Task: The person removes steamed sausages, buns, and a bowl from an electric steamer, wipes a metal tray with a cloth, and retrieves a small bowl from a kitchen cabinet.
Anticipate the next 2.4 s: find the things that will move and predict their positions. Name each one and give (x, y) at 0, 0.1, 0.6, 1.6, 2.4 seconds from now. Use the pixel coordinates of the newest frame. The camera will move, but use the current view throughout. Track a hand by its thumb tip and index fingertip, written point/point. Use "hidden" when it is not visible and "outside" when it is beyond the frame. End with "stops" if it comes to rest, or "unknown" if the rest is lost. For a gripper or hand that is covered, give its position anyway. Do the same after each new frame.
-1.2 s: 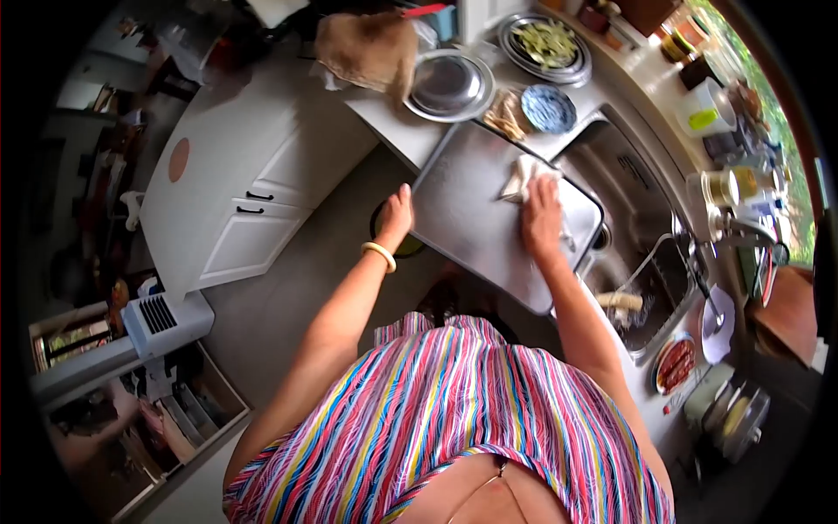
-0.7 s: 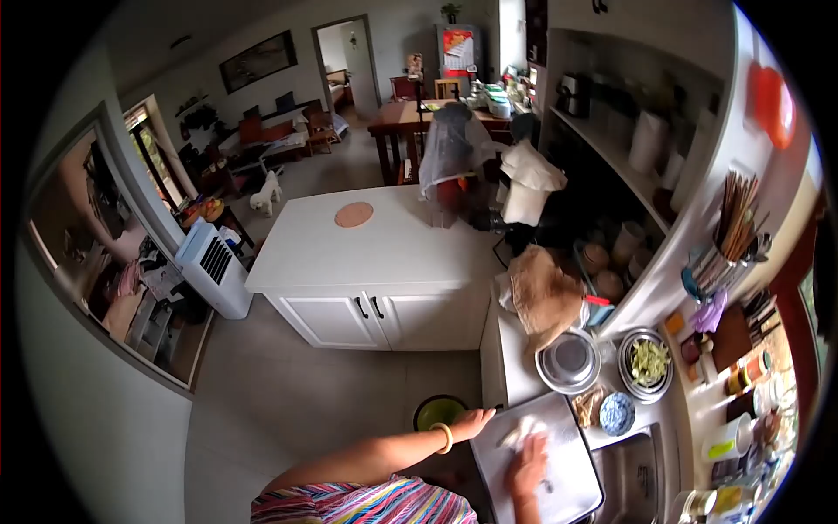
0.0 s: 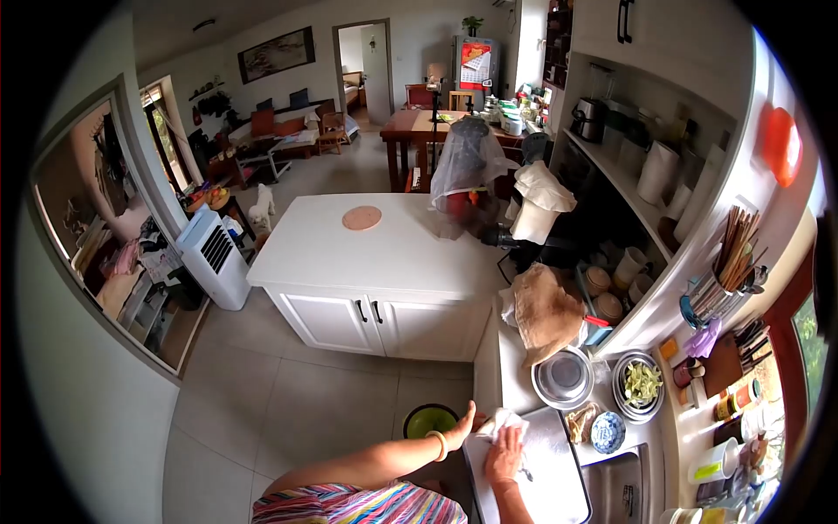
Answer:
white wiping cloth: (504, 423) (477, 438) outside (501, 416) hidden
left hand: (471, 403)/(489, 417) (468, 402)/(486, 415) (488, 417)/(482, 417) (376, 369)/(396, 354) (452, 287)/(449, 312)
right hand: (494, 447)/(501, 431) (477, 462)/(480, 445) outside (498, 442)/(507, 429) (471, 283)/(476, 265)

